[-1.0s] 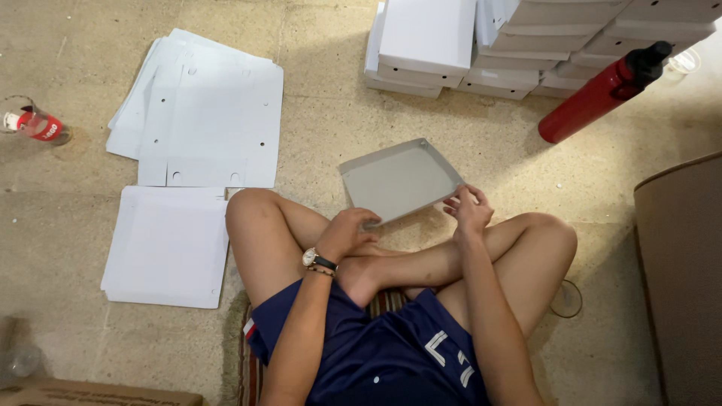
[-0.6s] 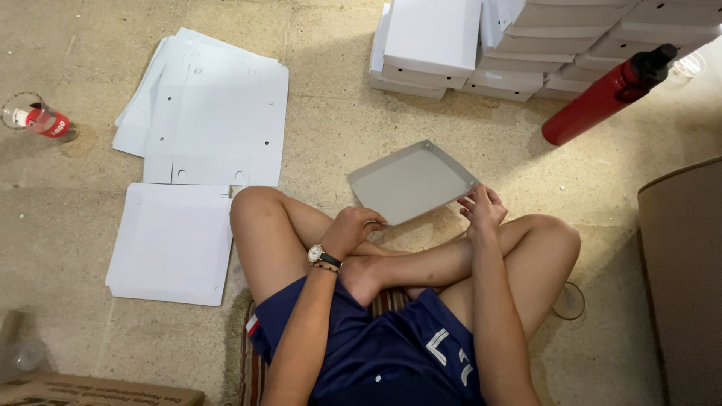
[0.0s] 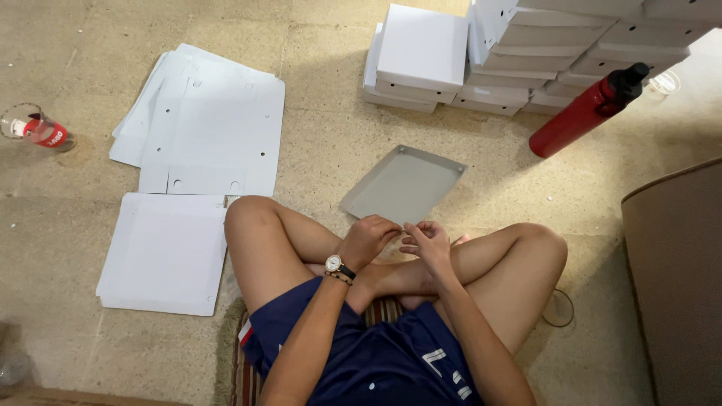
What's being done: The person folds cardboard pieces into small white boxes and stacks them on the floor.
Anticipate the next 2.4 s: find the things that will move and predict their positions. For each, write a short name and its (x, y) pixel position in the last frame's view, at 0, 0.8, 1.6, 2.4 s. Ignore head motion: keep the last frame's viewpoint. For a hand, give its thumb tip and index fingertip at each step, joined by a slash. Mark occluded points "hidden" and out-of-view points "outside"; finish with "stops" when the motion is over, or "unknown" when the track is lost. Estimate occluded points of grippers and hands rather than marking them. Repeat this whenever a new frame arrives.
shallow white cardboard box lid with gray inside: (404, 187) (388, 168) (374, 169) (367, 175)
left hand: (398, 231)/(399, 229) (393, 211)/(398, 215) (392, 210)/(395, 210) (399, 218)/(407, 212)
right hand: (404, 223)/(414, 227) (397, 224)/(403, 219) stops

